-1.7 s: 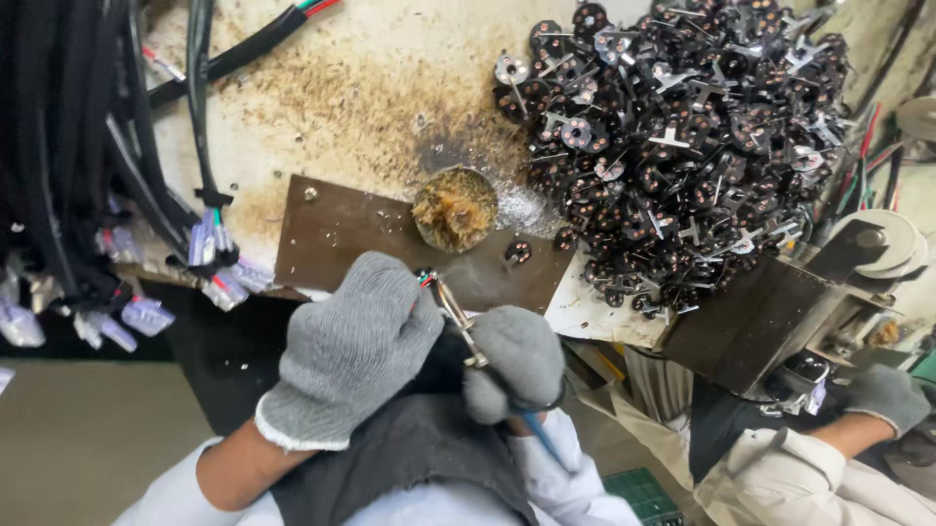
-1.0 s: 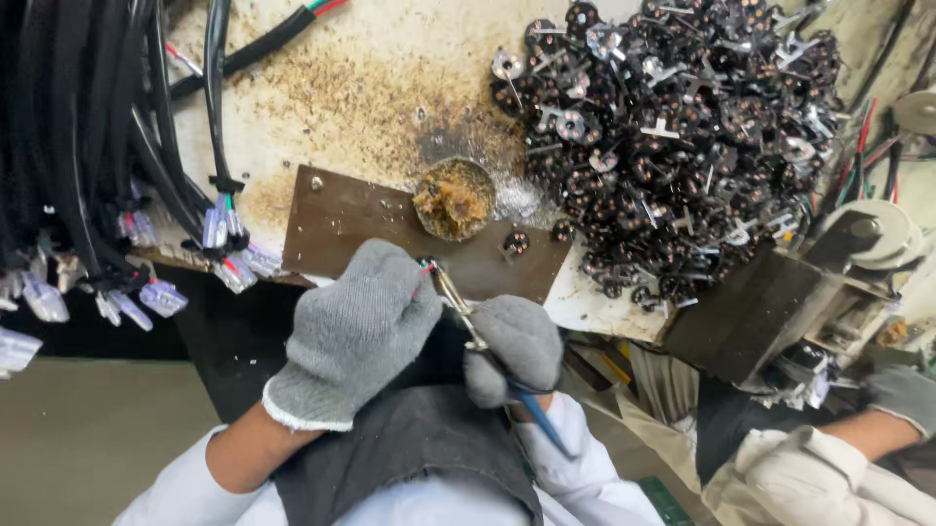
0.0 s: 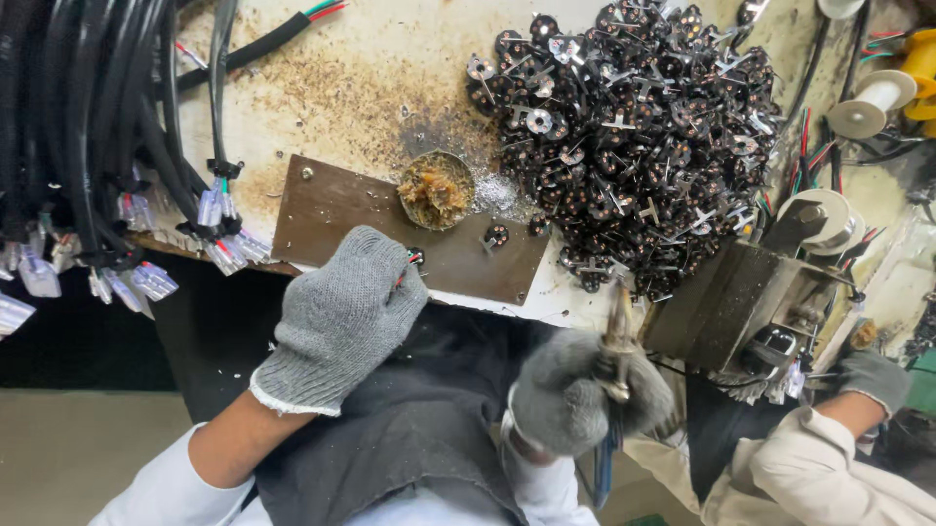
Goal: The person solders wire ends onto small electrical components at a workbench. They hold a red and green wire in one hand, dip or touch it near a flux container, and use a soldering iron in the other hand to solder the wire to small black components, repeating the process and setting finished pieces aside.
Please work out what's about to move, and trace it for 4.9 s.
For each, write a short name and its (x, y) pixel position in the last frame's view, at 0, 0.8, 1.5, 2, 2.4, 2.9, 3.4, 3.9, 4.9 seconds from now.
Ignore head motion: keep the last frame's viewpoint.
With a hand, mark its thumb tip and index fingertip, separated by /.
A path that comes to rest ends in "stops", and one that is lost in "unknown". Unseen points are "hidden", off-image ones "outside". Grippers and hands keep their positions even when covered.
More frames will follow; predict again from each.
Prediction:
blue-handled soldering iron: (614, 373) (561, 292) (510, 276) (464, 310) (492, 288) (486, 284) (615, 383) (509, 307) (508, 338)
black cable with red and green wires: (399, 281) (369, 292) (377, 282) (373, 284) (378, 394) hidden hidden hidden hidden
small round black component: (415, 257) (393, 266) (393, 258) (393, 256) (431, 346) hidden hidden hidden hidden
left hand: (412, 272)/(400, 273) (390, 277)/(376, 282) (387, 275)/(374, 280) (385, 269)/(373, 270) (365, 372)/(332, 332) (317, 138)/(284, 82) (185, 127)/(167, 138) (286, 105)/(232, 71) (424, 356)/(422, 328)
right hand: (550, 320)/(542, 299) (518, 258)/(552, 244) (473, 260)/(485, 241) (462, 292)/(456, 273) (479, 282)/(478, 261) (482, 267)/(487, 246) (578, 374)/(580, 309) (480, 271)/(463, 270) (451, 344)/(505, 302)

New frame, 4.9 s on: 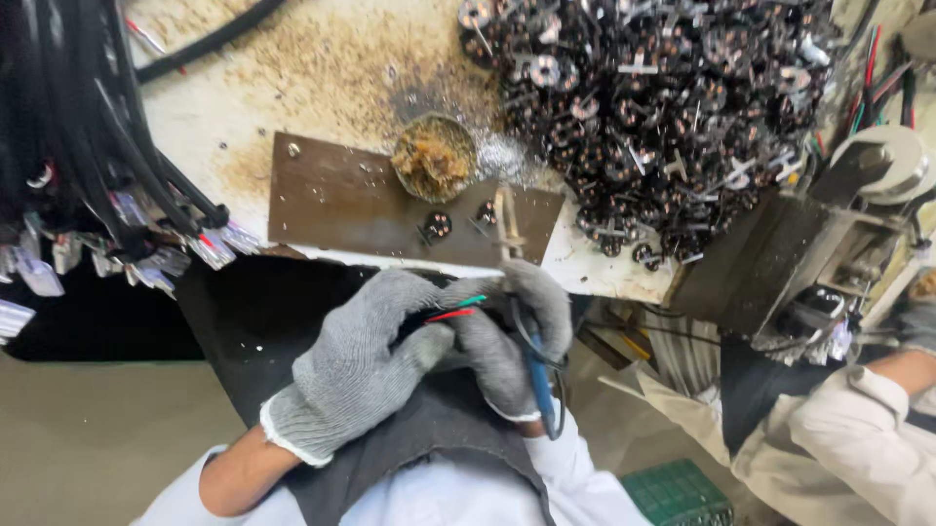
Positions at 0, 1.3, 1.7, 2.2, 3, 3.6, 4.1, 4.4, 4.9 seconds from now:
blue-handled soldering iron: (522, 307) (532, 285) (535, 345) (479, 275) (517, 344) (523, 340) (531, 340) (513, 350) (521, 337)
black cable with red and green wires: (424, 317) (439, 322) (391, 284) (378, 266) (425, 282) (424, 274) stops
left hand: (434, 328)/(431, 300) (448, 325)/(449, 308) (411, 264)/(407, 261) (395, 249)/(387, 240) (427, 284)/(411, 274) (429, 283)/(409, 276) (431, 285)/(409, 282) stops
right hand: (463, 314)/(518, 270) (474, 305)/(519, 250) (476, 311)/(512, 285) (436, 262)/(447, 246) (485, 337)/(494, 311) (487, 322)/(489, 305) (501, 328)/(508, 305) (484, 335)/(493, 310) (486, 333)/(494, 304)

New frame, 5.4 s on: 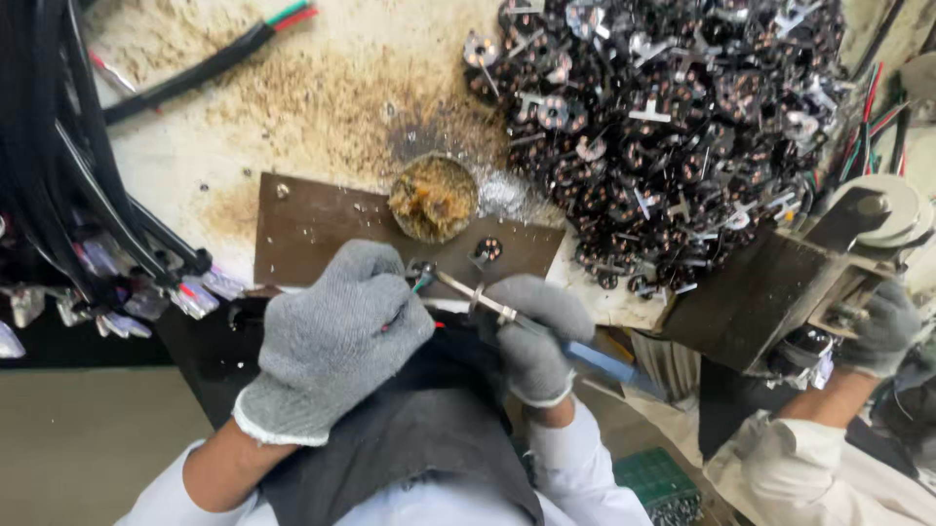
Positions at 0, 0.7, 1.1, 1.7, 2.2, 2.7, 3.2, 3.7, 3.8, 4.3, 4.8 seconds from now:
blue-handled soldering iron: (541, 333) (551, 336) (593, 393) (525, 335) (555, 307) (463, 322) (467, 319) (466, 326) (467, 325) (530, 352) (523, 351)
black cable with red and green wires: (407, 307) (406, 308) (389, 320) (439, 334) (371, 290) (384, 314) (377, 291) (377, 300) (379, 301) (388, 301) (391, 302)
small round black component: (421, 272) (419, 280) (420, 286) (453, 309) (412, 275) (427, 299) (418, 273) (410, 273) stops
left hand: (422, 305)/(400, 307) (417, 307)/(393, 312) (412, 312)/(390, 294) (439, 361)/(437, 344) (404, 262)/(392, 267) (405, 305)/(394, 295) (400, 273)/(388, 270) (403, 292)/(389, 279) (407, 294)/(391, 284) (414, 300)/(395, 291) (412, 298)/(392, 295)
right hand: (500, 349)/(491, 323) (495, 303)/(497, 283) (497, 309)/(494, 296) (461, 340)/(505, 315) (511, 288)/(581, 272) (402, 316)/(453, 305) (423, 296)/(438, 293) (426, 289)/(436, 292) (422, 290)/(439, 301) (478, 333)/(472, 326) (489, 326)/(484, 323)

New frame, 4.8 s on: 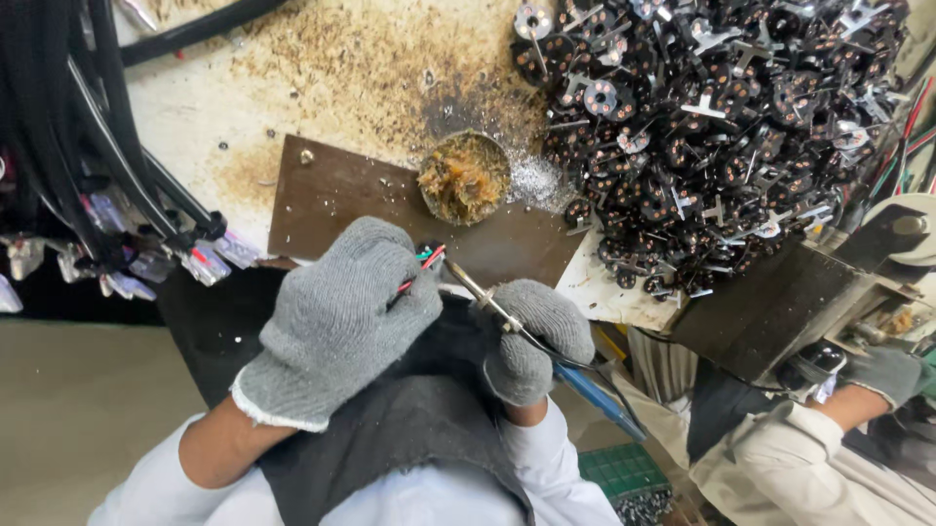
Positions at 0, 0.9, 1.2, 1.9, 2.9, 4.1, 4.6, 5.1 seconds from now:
blue-handled soldering iron: (534, 343) (496, 360) (506, 355) (526, 354) (520, 350) (583, 303) (468, 335) (591, 223)
black cable with red and green wires: (407, 283) (421, 272) (422, 271) (425, 270) (431, 262) (430, 261) (363, 263) (370, 263)
small round black component: (431, 253) (432, 259) (432, 257) (434, 257) (438, 253) (440, 252) (392, 233) (398, 237)
small round black component: (578, 213) (578, 213) (578, 213) (578, 213) (578, 213) hidden (451, 262) (458, 245)
left hand: (429, 281)/(409, 276) (428, 288)/(411, 278) (432, 294)/(410, 281) (430, 293)/(415, 272) (437, 291)/(428, 267) (436, 269)/(422, 271) (388, 247)/(378, 231) (393, 254)/(383, 237)
right hand: (502, 316)/(495, 312) (476, 327)/(478, 307) (473, 323)/(473, 306) (485, 320)/(484, 301) (486, 315)/(487, 286) (576, 263)/(596, 243) (464, 279)/(471, 250) (584, 182)/(620, 165)

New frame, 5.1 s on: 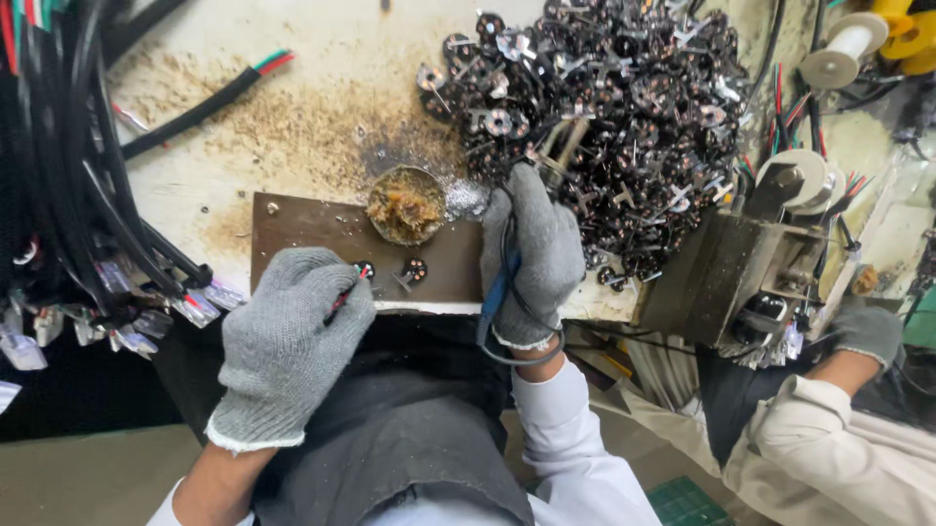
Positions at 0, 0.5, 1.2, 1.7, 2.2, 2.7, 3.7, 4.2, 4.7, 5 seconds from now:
blue-handled soldering iron: (524, 226) (525, 298) (474, 294) (464, 308) (484, 305) (516, 316) (506, 334) (507, 329) (508, 335) (505, 324)
black cable with red and green wires: (342, 297) (379, 288) (352, 308) (366, 462) hidden hidden hidden hidden hidden hidden
black cable with red and green wires: hidden hidden hidden hidden hidden outside (413, 341) (423, 356) (425, 359) (407, 361)
small round black component: (363, 270) (388, 279) (374, 278) hidden hidden hidden hidden hidden hidden hidden
small round black component: hidden (474, 250) hidden hidden (472, 260) (447, 253) stops
left hand: (361, 286)/(350, 273) (385, 298)/(374, 287) (369, 294)/(357, 290) (312, 418)/(314, 386) (185, 222)/(109, 209) outside (420, 368)/(409, 321) (428, 357)/(427, 336) (428, 362)/(421, 352) (431, 354)/(412, 323)
right hand: (511, 196)/(531, 174) (488, 262)/(514, 240) (465, 287)/(463, 256) (444, 292)/(440, 269) (466, 271)/(477, 252) (482, 285)/(485, 270) (458, 332)/(499, 296) (447, 335)/(493, 277) (447, 341)/(493, 288) (448, 334)/(496, 275)

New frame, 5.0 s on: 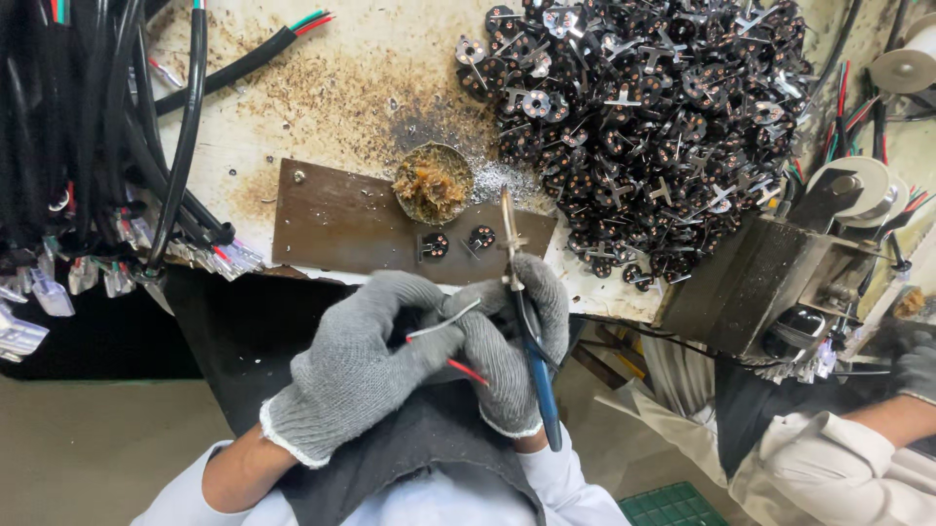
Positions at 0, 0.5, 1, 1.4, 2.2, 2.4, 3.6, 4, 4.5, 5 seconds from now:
blue-handled soldering iron: (524, 314) (507, 343) (545, 308) (521, 313) (530, 353) (508, 357) (548, 325) (521, 346) (493, 350) (514, 342)
black cable with red and green wires: (421, 342) (414, 303) (376, 249) (373, 298) (384, 308) (389, 308) stops
small round black component: (434, 245) (434, 245) (434, 245) (434, 245) (426, 259) stops
left hand: (447, 337)/(430, 305) (425, 292)/(417, 282) (405, 231)/(391, 236) (386, 278)/(381, 278) (415, 297)/(410, 285) (414, 302)/(413, 284) (421, 297)/(407, 289) (424, 301)/(405, 295) (427, 302)/(407, 290) (423, 300)/(409, 280)
right hand: (465, 319)/(519, 263) (456, 333)/(502, 307) (520, 279)/(524, 279) (476, 279)/(478, 263) (483, 336)/(489, 319) (478, 349)/(484, 318) (508, 317)/(506, 305) (488, 337)/(492, 320) (474, 349)/(481, 311) (469, 346)/(484, 310)

